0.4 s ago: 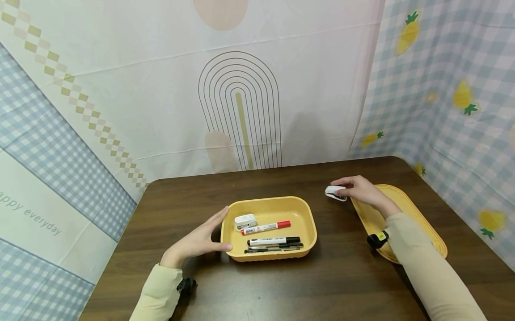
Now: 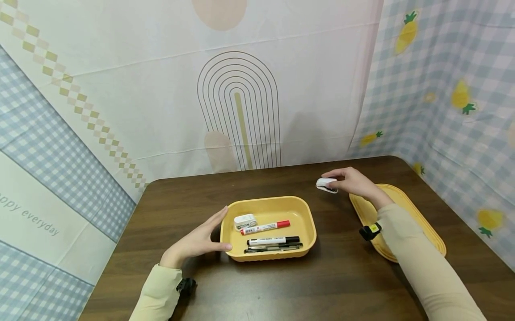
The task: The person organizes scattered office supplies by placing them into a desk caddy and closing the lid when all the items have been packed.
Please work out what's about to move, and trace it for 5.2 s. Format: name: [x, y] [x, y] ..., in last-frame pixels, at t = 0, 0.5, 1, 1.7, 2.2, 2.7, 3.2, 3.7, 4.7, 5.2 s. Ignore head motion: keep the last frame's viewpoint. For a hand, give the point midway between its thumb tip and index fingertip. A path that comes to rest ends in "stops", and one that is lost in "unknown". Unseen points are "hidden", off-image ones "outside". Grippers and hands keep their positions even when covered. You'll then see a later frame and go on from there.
small white stapler: [327, 185] [311, 177] [295, 174] [274, 183] [267, 193] [263, 200] [261, 205] [261, 209] [270, 215] [272, 219]
right hand: [326, 181] [310, 175] [294, 171] [272, 181] [264, 192] [260, 200] [257, 205] [257, 210] [266, 217] [270, 217]

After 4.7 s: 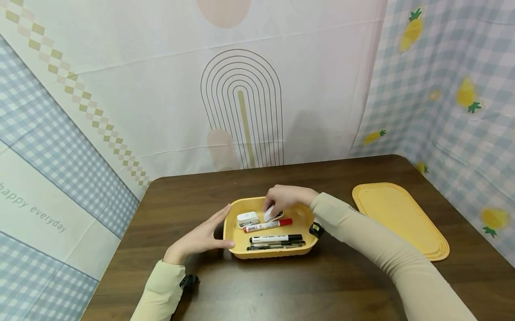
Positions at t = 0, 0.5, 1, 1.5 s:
right hand: [269, 215] [273, 215] [273, 208] [271, 187]

